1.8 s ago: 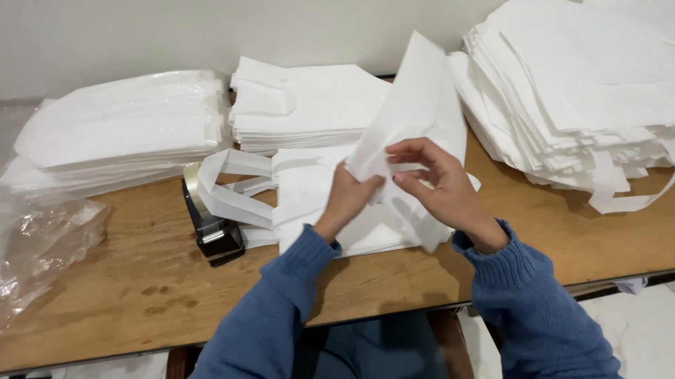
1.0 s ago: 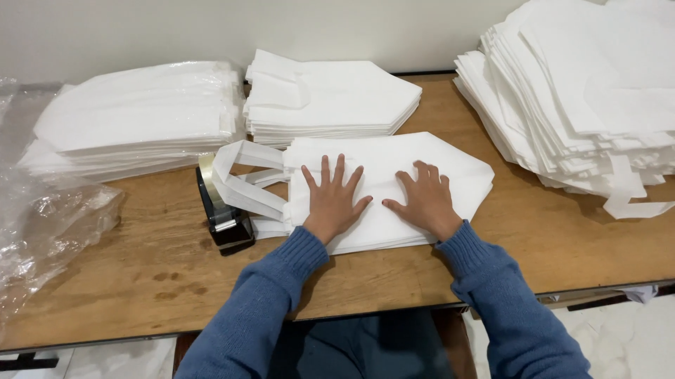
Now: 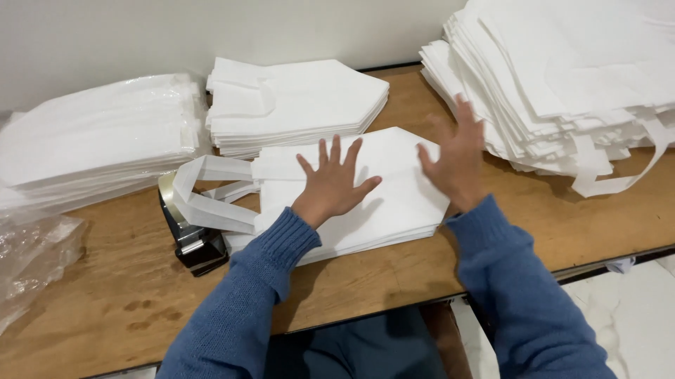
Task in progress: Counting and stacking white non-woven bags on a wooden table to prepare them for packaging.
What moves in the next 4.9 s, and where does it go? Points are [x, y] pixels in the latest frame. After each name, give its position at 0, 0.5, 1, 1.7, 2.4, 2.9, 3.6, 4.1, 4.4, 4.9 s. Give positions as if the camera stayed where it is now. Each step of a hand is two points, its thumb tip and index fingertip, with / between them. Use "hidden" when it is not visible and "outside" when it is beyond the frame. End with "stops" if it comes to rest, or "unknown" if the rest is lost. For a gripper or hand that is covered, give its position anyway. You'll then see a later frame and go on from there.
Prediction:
white non-woven bag: [570, 51] [582, 59] [438, 126] [322, 195] [340, 194] [340, 194] [340, 194] hidden hidden hidden
white non-woven bag: hidden hidden [539, 71] [539, 71] [539, 71] [539, 71] [481, 136] [345, 206] [349, 194] [349, 194]
left hand: [378, 179]/[357, 143] [480, 164]/[463, 146] [349, 137]/[349, 118] [313, 170]/[301, 147] [335, 194]/[322, 170] [455, 192]/[448, 157] [381, 138]/[382, 115] [268, 141]/[279, 123] [324, 178]/[314, 161] [326, 188]/[314, 168]
right hand: [423, 144]/[431, 118] [512, 141]/[515, 118] [422, 176]/[421, 146] [347, 205]/[357, 174] [347, 188]/[357, 167] [491, 151]/[500, 114] [418, 218]/[416, 177] [354, 204]/[350, 184] [353, 189]/[346, 173] [352, 186]/[344, 173]

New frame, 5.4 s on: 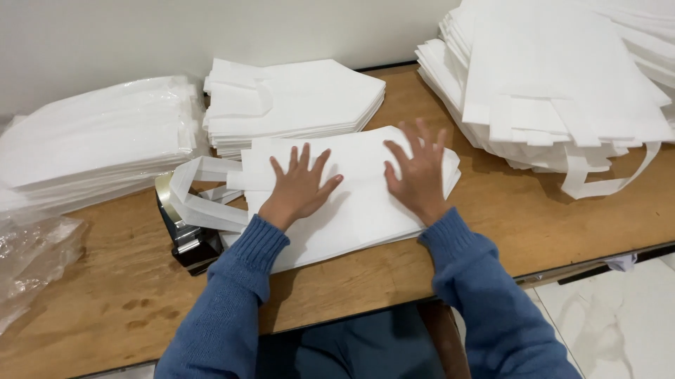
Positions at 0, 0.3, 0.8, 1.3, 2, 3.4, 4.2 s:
white non-woven bag: [529, 65] [529, 65] [480, 116] [364, 175] [348, 183] hidden hidden
white non-woven bag: hidden hidden [564, 158] [455, 202] [455, 202] [328, 182] [337, 181]
left hand: [342, 176]/[330, 153] [438, 194]/[436, 163] [420, 186]/[419, 144] [290, 170]/[268, 144] [362, 220]/[347, 187] [294, 238]/[309, 214] [347, 222]/[330, 207]
right hand: [391, 163]/[387, 144] [488, 143]/[492, 113] [416, 173]/[421, 155] [335, 206]/[329, 175] [347, 196]/[337, 174] [356, 259]/[347, 233] [330, 166]/[339, 172]

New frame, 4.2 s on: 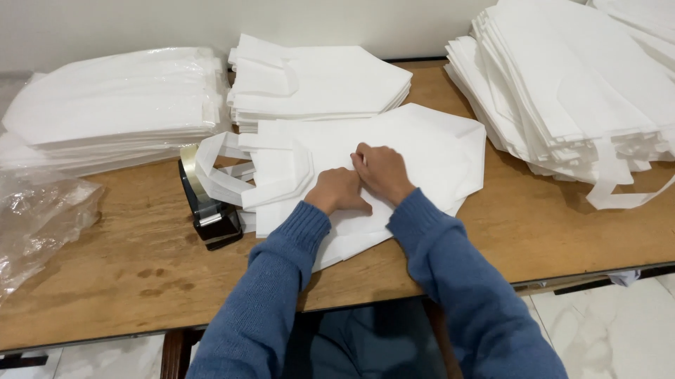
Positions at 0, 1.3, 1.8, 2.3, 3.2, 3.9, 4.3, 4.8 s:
white non-woven bag: [580, 68] [522, 134] [382, 181] [363, 181] [363, 181] [363, 181] hidden hidden
white non-woven bag: hidden [585, 66] [585, 66] [585, 66] [589, 68] [543, 121] [413, 169] [376, 173]
left hand: [370, 211]/[352, 196] [487, 197]/[454, 136] [305, 155]/[289, 113] [362, 162]/[357, 144] [421, 156]/[411, 122] [451, 165]/[458, 155] [316, 161]/[330, 166] [377, 252]/[389, 200]
right hand: [357, 154]/[365, 161] [459, 151]/[462, 140] [378, 170]/[381, 142] [351, 182]/[351, 157] [526, 140]/[535, 126] [462, 166]/[464, 155] [409, 178]/[412, 155] [414, 159]/[425, 143]

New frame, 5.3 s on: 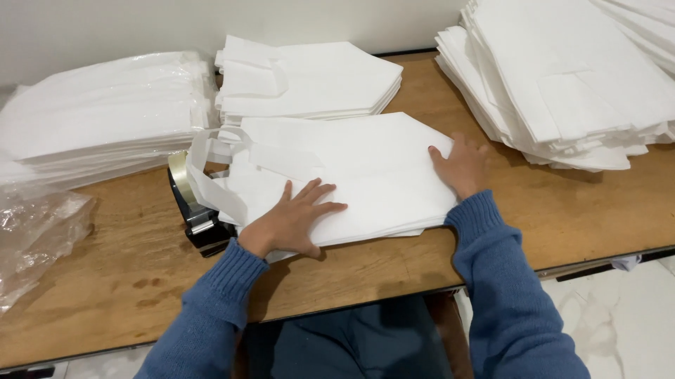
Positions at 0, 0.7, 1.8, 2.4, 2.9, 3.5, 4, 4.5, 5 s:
white non-woven bag: [343, 177] [358, 176] [370, 167] [365, 171] [364, 171] [365, 168] [381, 165] [383, 159] [378, 169]
left hand: [319, 261]/[345, 210] [364, 190]/[351, 164] [266, 139]/[220, 124] [220, 141]/[202, 117] [238, 142]/[201, 120] [216, 153]/[225, 121] [329, 190]/[331, 182] [318, 182]/[314, 178] [286, 154]/[292, 147]
right hand: [429, 149]/[453, 138] [341, 174]/[340, 141] [311, 177]/[315, 163] [275, 227]/[268, 191] [275, 217]/[272, 193] [313, 174]/[312, 177] [337, 162]/[330, 168] [301, 214]/[302, 210] [307, 196]/[297, 196]

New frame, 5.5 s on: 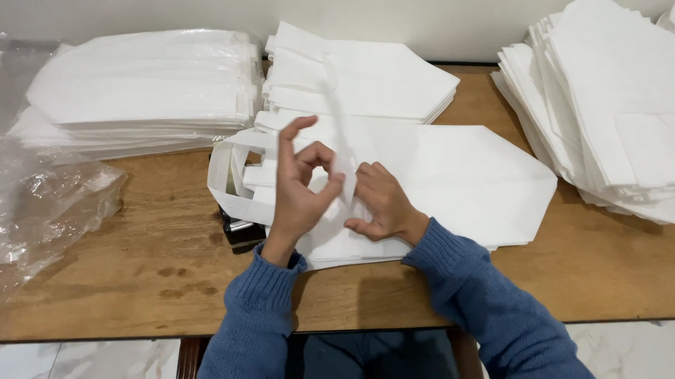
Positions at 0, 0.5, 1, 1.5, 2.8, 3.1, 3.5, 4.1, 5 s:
white non-woven bag: [438, 187] [444, 189] [454, 190] [439, 194] [387, 127] [377, 122] [378, 123] [382, 177] [417, 196]
left hand: [342, 180]/[316, 121] [326, 153]/[282, 114] [370, 182]/[381, 178] [337, 149]/[367, 147] [317, 143]/[301, 133] [315, 144]/[300, 132] [300, 134]/[301, 127] [302, 149]/[323, 133] [315, 171]/[310, 157]
right hand: [343, 223]/[349, 200] [412, 182]/[391, 173] [430, 183]/[403, 172] [375, 231]/[357, 212] [353, 186]/[345, 185] [372, 174]/[366, 162] [393, 174]/[376, 147] [331, 233]/[329, 203] [340, 193]/[344, 161]

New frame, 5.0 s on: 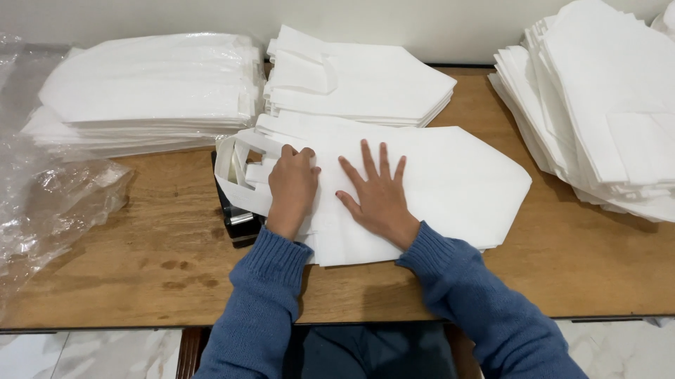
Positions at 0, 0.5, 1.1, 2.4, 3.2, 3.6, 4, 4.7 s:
white non-woven bag: hidden hidden hidden [360, 194] [367, 201] [368, 204] [376, 206] [389, 214]
white non-woven bag: [411, 192] [419, 193] [434, 193] [462, 181] [475, 173] stops
left hand: [314, 169]/[309, 156] [319, 159]/[304, 138] [323, 184]/[310, 171] [353, 219]/[348, 186] [281, 144]/[287, 133] [288, 155]/[263, 125] [317, 154]/[334, 157] [321, 152]/[357, 161]
right hand: [337, 189]/[341, 159] [324, 220]/[320, 178] [396, 162]/[383, 126] [426, 158]/[407, 137] [342, 225]/[330, 168] [374, 193]/[347, 172] [366, 224]/[384, 223] [365, 254]/[384, 249]

